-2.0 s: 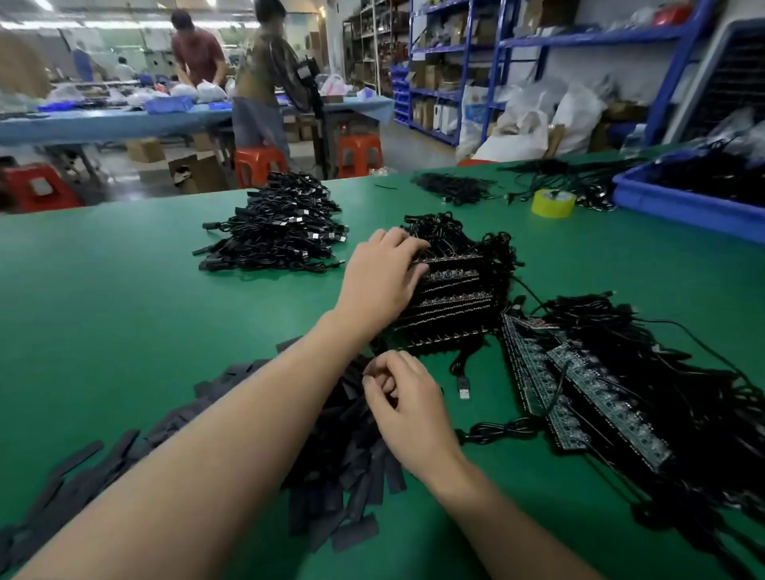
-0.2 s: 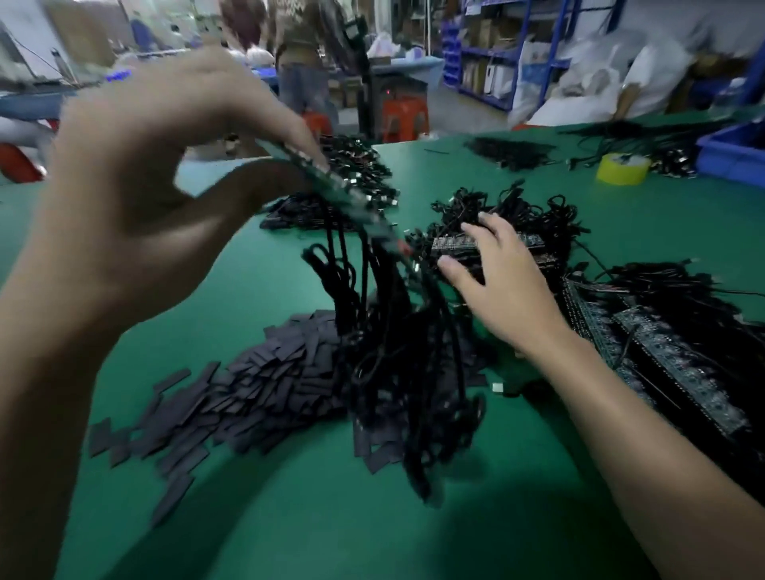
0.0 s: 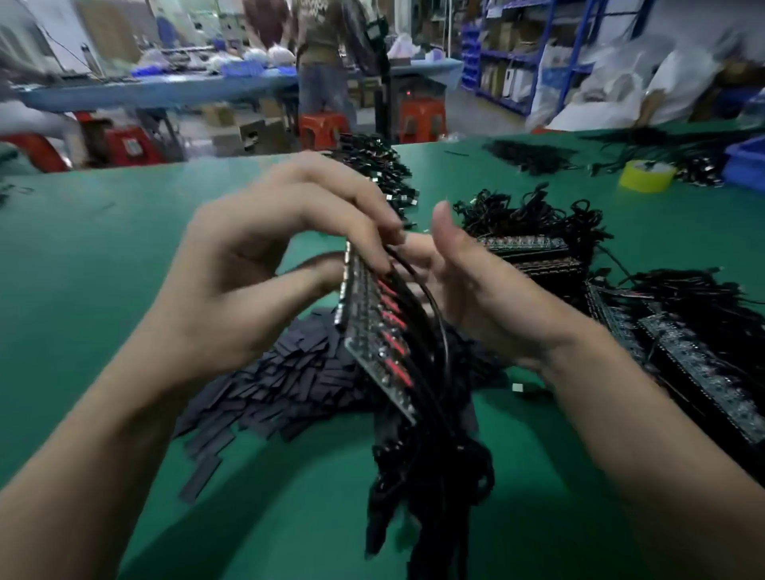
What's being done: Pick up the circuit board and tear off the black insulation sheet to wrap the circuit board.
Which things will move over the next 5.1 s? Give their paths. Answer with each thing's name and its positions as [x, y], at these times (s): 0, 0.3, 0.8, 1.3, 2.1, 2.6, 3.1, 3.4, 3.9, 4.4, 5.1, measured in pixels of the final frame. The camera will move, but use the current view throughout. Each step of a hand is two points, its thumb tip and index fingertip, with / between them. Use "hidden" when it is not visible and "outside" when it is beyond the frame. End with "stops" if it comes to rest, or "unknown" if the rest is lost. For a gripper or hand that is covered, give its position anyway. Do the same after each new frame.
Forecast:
circuit board strip with black cables: hidden [384, 400] [403, 374] [403, 378] [365, 390] [369, 392] [371, 390] [379, 387] [392, 400] [383, 422] [389, 429]
small circuit board with USB cable: hidden hidden hidden hidden [341, 396] [339, 397] [347, 397] [351, 398] [356, 411] [359, 421] [360, 361]

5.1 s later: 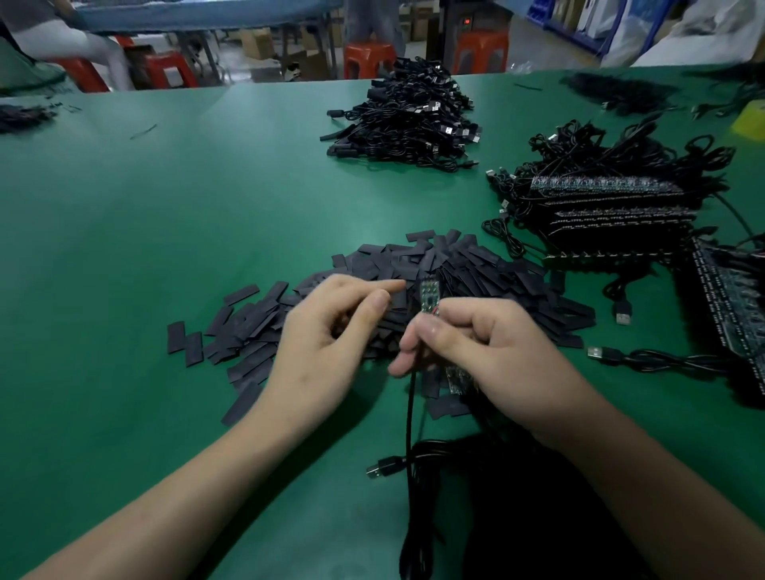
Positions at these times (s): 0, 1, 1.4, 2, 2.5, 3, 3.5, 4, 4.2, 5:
small circuit board with USB cable: [429, 298] [450, 304] [440, 314] [448, 320] [447, 323] [450, 322] [447, 327] stops
left hand: [385, 295]/[401, 288] [418, 353]/[421, 331] [422, 356]/[416, 322] [422, 363]/[420, 330] [422, 366]/[420, 334] [419, 365]/[418, 335] [421, 361]/[422, 332] stops
right hand: [413, 320]/[403, 356] [437, 321]/[445, 338] [436, 330]/[424, 348] [436, 340]/[433, 352] [434, 337]/[425, 350] [437, 345]/[429, 356] [436, 342]/[427, 356] [439, 350]/[425, 355] [437, 352]/[432, 360] [439, 357]/[436, 362]

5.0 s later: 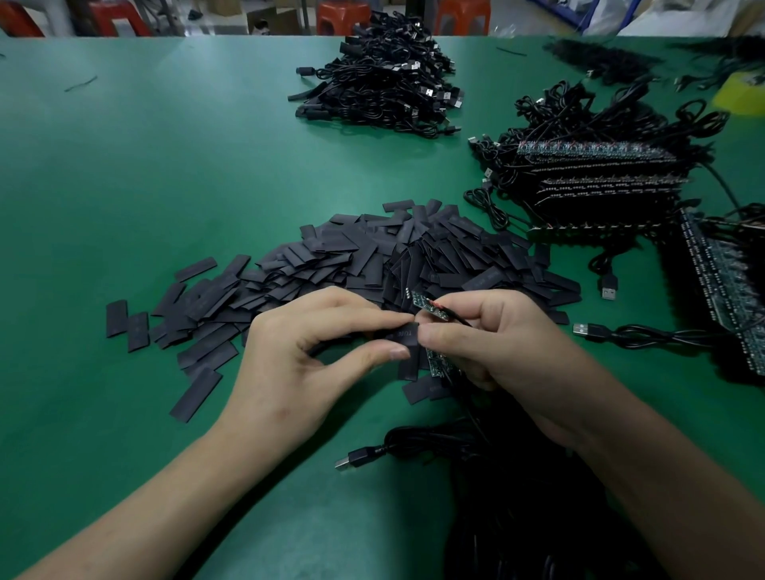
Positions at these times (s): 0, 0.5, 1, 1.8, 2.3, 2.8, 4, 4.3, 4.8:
small circuit board with USB cable: [428, 306] [424, 311] [423, 313] [417, 315] [416, 322] [408, 328] [404, 334] [403, 326] [397, 332]
black insulation sleeve: [398, 335] [392, 346] [392, 344] [377, 319] [379, 327] [374, 328] [381, 336] [375, 328] [380, 333]
left hand: [402, 343]/[404, 314] [405, 344]/[403, 324] [402, 345]/[400, 329] [381, 324]/[378, 301] [385, 333]/[382, 305] [383, 337]/[380, 310] [394, 343]/[396, 318] [386, 332]/[385, 308] [389, 336]/[388, 310]
right hand: [419, 336]/[417, 342] [421, 340]/[413, 342] [418, 340]/[417, 350] [434, 299]/[433, 358] [428, 301]/[434, 362] [424, 318]/[428, 368] [415, 337]/[414, 335] [417, 333]/[416, 326] [411, 338]/[411, 329]

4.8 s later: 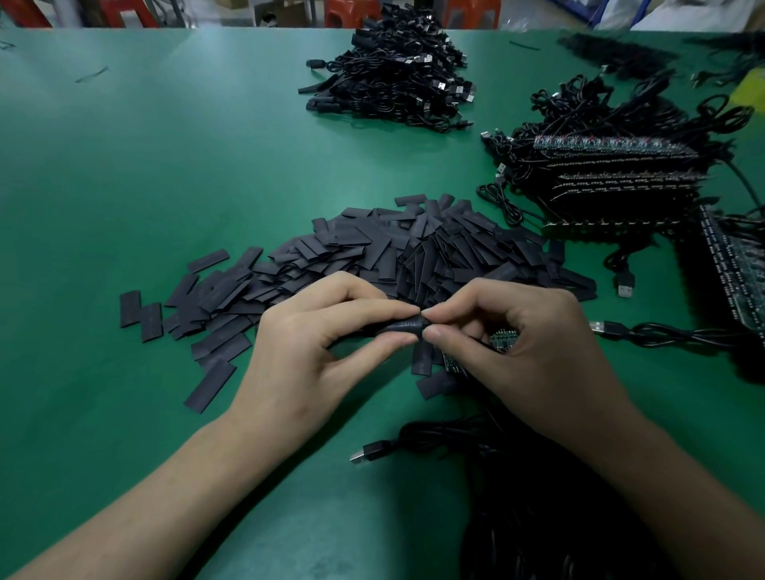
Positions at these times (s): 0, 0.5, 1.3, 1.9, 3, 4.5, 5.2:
small circuit board with USB cable: [414, 325] [407, 300] [391, 287] [361, 267] [338, 171] [350, 176] [350, 176]
black insulation sleeve: [397, 326] [404, 299] [390, 286] [359, 267] [338, 171] [349, 176] [349, 176]
small circuit board with USB cable: hidden hidden hidden hidden [444, 351] [446, 353] [438, 332]
left hand: [405, 330]/[405, 304] [392, 305]/[380, 280] [395, 311]/[376, 261] [372, 289]/[348, 245] [369, 294]/[368, 257] [475, 434]/[479, 432] [438, 335]/[440, 337]
right hand: [428, 332]/[428, 323] [436, 316]/[437, 309] [423, 329]/[418, 305] [449, 318]/[443, 317] [420, 179]/[422, 191] [458, 366]/[452, 328] [447, 328]/[450, 323]

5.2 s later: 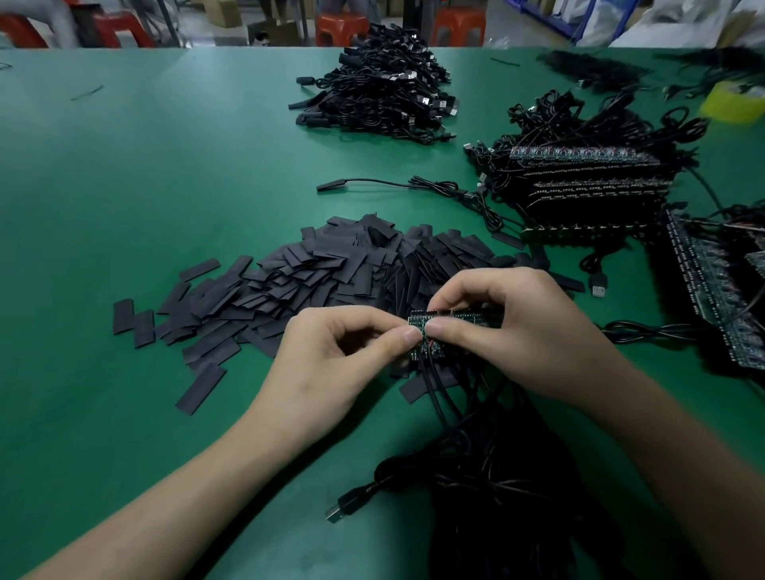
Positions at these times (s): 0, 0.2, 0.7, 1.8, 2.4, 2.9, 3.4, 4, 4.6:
circuit board strip with black cables: [452, 326] [450, 328] [454, 338] [450, 357] stops
small circuit board with USB cable: [416, 330] [413, 332] [417, 338] [470, 225] [424, 288] [420, 281] [418, 291] [410, 303] [408, 316]
black insulation sleeve: hidden hidden hidden hidden hidden hidden [402, 327] [375, 311] [374, 313]
left hand: [416, 332]/[418, 335] [418, 340]/[417, 343] [413, 343]/[420, 345] [385, 333]/[375, 301] [344, 305]/[339, 284] [314, 297]/[328, 274] [398, 338]/[396, 309] [377, 317]/[374, 294] [373, 319]/[368, 295]
right hand: [425, 327]/[428, 322] [424, 328]/[425, 327] [426, 336]/[426, 332] [470, 251]/[473, 295] [431, 294]/[440, 318] [430, 292]/[429, 315] [411, 310]/[425, 333] [427, 301]/[423, 345] [422, 314]/[429, 360]

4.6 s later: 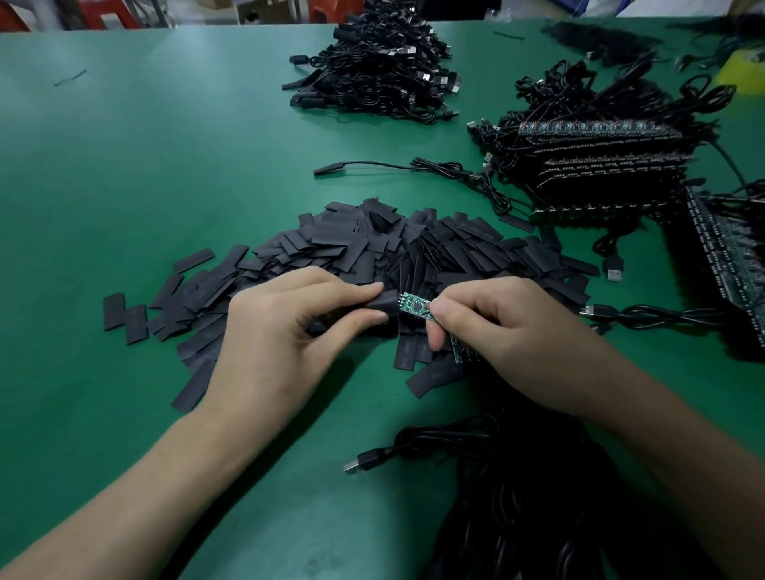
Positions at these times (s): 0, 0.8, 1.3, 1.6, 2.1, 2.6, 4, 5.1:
small circuit board with USB cable: [417, 306] [417, 313] [420, 319] [411, 312] [411, 312] [403, 317] [410, 279] [402, 315]
black insulation sleeve: [380, 304] [385, 308] [394, 319] [381, 313] [383, 314] [385, 317] [408, 279] [399, 315]
left hand: [379, 310]/[373, 285] [383, 315]/[384, 284] [399, 328]/[400, 299] [391, 320]/[398, 298] [393, 320]/[403, 301] [396, 325]/[404, 304] [388, 310]/[383, 258] [403, 322]/[396, 290]
right hand: [432, 304]/[440, 353] [431, 310]/[440, 360] [426, 306]/[416, 307] [428, 310]/[426, 309] [431, 305]/[426, 306] [425, 310]/[421, 312] [438, 292]/[446, 288] [421, 314]/[423, 308]

